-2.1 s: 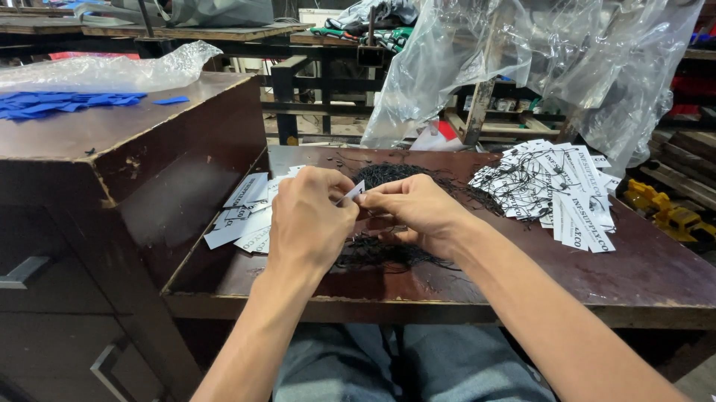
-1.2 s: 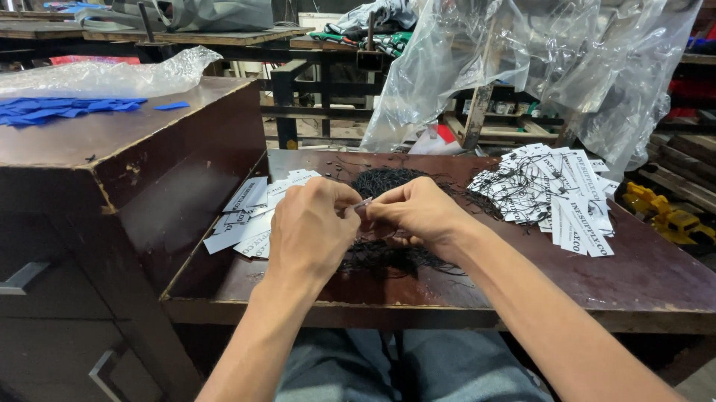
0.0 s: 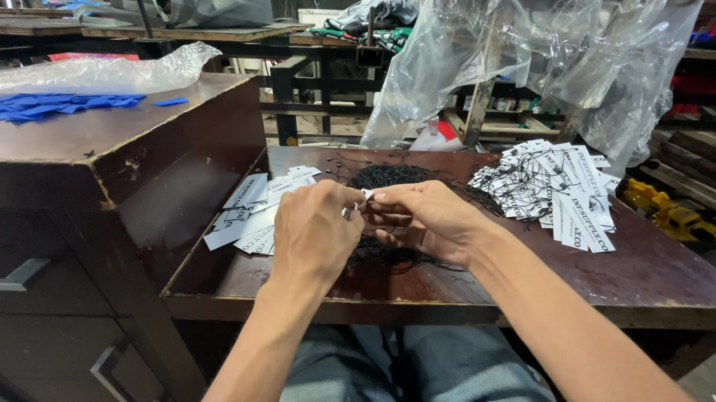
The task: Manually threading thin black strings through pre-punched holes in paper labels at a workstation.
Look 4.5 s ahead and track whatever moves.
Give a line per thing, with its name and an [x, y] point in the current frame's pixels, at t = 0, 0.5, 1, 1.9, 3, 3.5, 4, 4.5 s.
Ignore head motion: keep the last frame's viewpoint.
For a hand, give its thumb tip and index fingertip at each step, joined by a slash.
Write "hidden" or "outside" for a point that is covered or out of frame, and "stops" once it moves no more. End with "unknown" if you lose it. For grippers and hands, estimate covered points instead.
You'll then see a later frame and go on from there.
white printed paper label: [356, 205] [359, 218] [356, 233] [367, 206] [394, 185] [415, 183] [433, 177] [492, 155]
left hand: [345, 216]/[366, 201] [360, 208]/[372, 200] [356, 197]/[365, 181] [341, 187]/[346, 173] [317, 189]/[314, 176] [326, 196]/[319, 181] [333, 207]/[330, 195] [345, 223]/[351, 223]
right hand: [376, 202]/[365, 199] [377, 198]/[369, 201] [368, 189]/[354, 203] [351, 222]/[365, 189] [398, 211]/[407, 189] [417, 206]/[428, 186] [434, 202]/[447, 183] [495, 180]/[503, 161]

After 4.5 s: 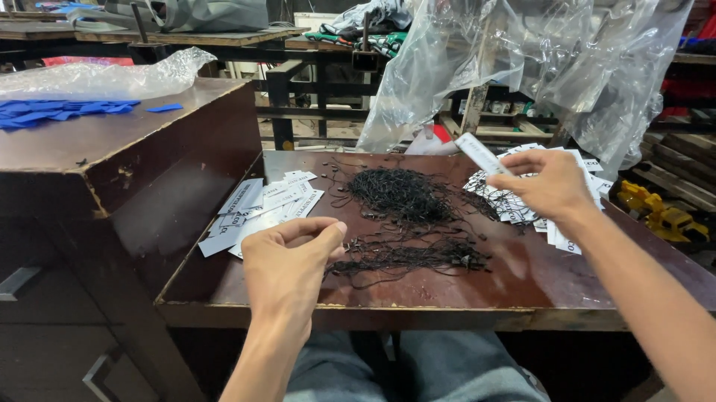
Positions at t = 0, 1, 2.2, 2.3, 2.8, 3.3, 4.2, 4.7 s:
left hand: [341, 229]/[347, 229] [337, 231]/[341, 226] [365, 189]/[371, 191] [333, 190]/[331, 186] [271, 214]/[263, 207] [270, 211]/[261, 212] [258, 207]/[259, 199] [264, 208]/[263, 199]
right hand: [490, 185]/[497, 165] [520, 173]/[544, 160] [527, 180]/[513, 178] [510, 178]/[498, 180] [459, 198]/[452, 192] [497, 208]/[503, 194] [441, 193]/[436, 187] [401, 195]/[402, 195]

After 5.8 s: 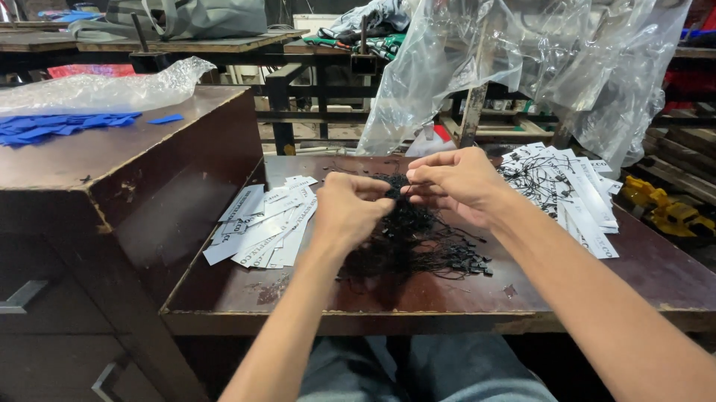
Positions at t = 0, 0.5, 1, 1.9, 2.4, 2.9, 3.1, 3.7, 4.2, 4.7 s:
tangled bundle of black strings: [403, 212] [402, 211] [396, 205] [385, 201] [388, 196] [392, 201] [393, 201] [382, 204] stops
thin black string: hidden hidden [401, 155] [391, 159] [368, 154] [361, 151] [335, 160] [350, 162] [359, 157] [338, 176]
left hand: [389, 207]/[390, 189] [409, 192]/[409, 176] [404, 169]/[400, 151] [378, 141]/[385, 133] [354, 138]/[358, 135] [333, 129]/[337, 127] [316, 132]/[319, 132] [337, 143]/[338, 143] [324, 154]/[329, 156] [334, 158]/[336, 157]
right hand: [407, 176]/[408, 171] [414, 166]/[410, 155] [408, 160]/[405, 146] [404, 213]/[403, 203] [429, 170]/[431, 164] [448, 201]/[448, 195] [446, 207]/[448, 198] [362, 176]/[358, 170] [393, 163]/[388, 159] [387, 187]/[384, 176]

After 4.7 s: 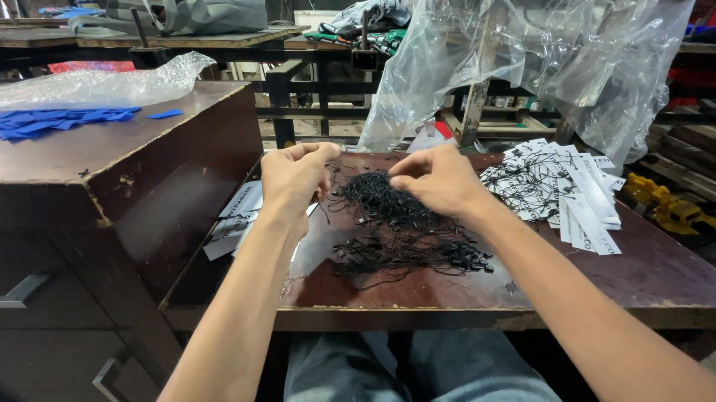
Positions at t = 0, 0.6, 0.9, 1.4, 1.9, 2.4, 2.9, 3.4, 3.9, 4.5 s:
white printed paper label: hidden hidden hidden hidden [285, 202] [325, 185] [357, 214] [360, 218] [362, 221] [363, 228]
thin black string: [339, 171] [340, 194] [346, 179] [392, 191] [387, 193] [383, 197] [376, 194] [378, 193] [379, 190] hidden
left hand: [336, 153]/[337, 152] [342, 153]/[343, 153] [297, 178]/[292, 173] [283, 202]/[273, 189] [298, 195]/[287, 183] [345, 173]/[335, 180] [375, 187]/[375, 174] [371, 190]/[375, 187] [374, 195]/[376, 191] [372, 198]/[375, 194]
right hand: [388, 183]/[385, 172] [351, 216]/[338, 208] [398, 177]/[400, 171] [390, 188]/[394, 186] [382, 195]/[383, 193] [380, 197]/[382, 192] [376, 199]/[378, 190] [377, 194]/[378, 189] [377, 198]/[379, 191] [372, 199]/[375, 191]

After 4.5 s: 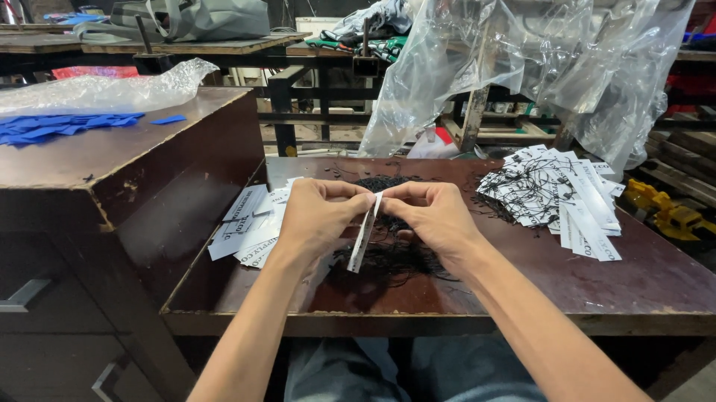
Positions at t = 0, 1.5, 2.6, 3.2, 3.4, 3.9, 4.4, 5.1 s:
white printed paper label: [364, 232] [398, 187] [490, 160] [576, 175] [564, 178] [559, 182] stops
tangled bundle of black strings: [388, 194] [388, 194] [388, 194] [388, 194] [388, 194] [388, 194] [386, 207] [401, 212]
left hand: [373, 203]/[375, 198] [302, 191]/[305, 178] [307, 240]/[303, 233] [304, 249]/[307, 245] [304, 249]/[307, 245] [348, 226]/[351, 222] [374, 208]/[379, 207] [391, 206]/[390, 195]
right hand: [373, 204]/[376, 196] [409, 192]/[415, 183] [498, 173]/[503, 163] [580, 181]/[595, 186] [578, 178]/[587, 181] [389, 194]/[395, 194] [401, 188]/[397, 185] [391, 183]/[386, 174]

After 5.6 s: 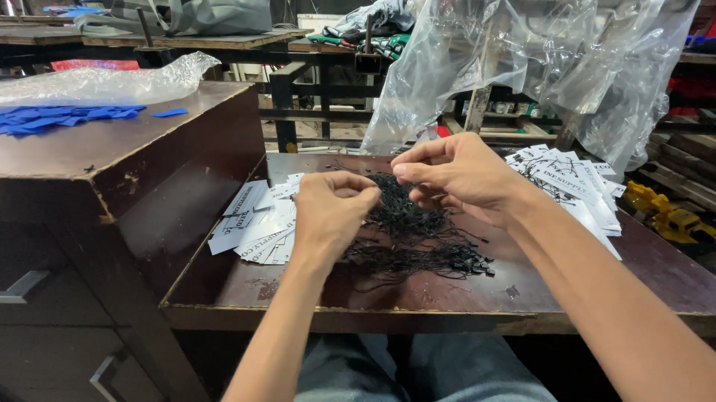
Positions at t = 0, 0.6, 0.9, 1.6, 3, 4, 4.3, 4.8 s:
tangled bundle of black strings: [402, 205] [389, 202] [387, 201] [396, 200] [388, 195] stops
thin black string: [385, 184] [348, 180] [325, 186] [270, 181] [364, 207] [390, 215] [391, 213] [380, 226]
left hand: [377, 192]/[379, 185] [338, 174]/[338, 172] [315, 175]/[314, 176] [273, 173]/[271, 178] [353, 216]/[358, 224] [259, 234]/[250, 212] [264, 233]/[262, 217] [277, 206]/[281, 207]
right hand: [399, 174]/[395, 167] [376, 221]/[372, 204] [397, 212]/[392, 204] [441, 195]/[443, 186] [369, 195]/[361, 205] [384, 210]/[388, 212] [387, 212]/[385, 210] [381, 223]/[382, 218]

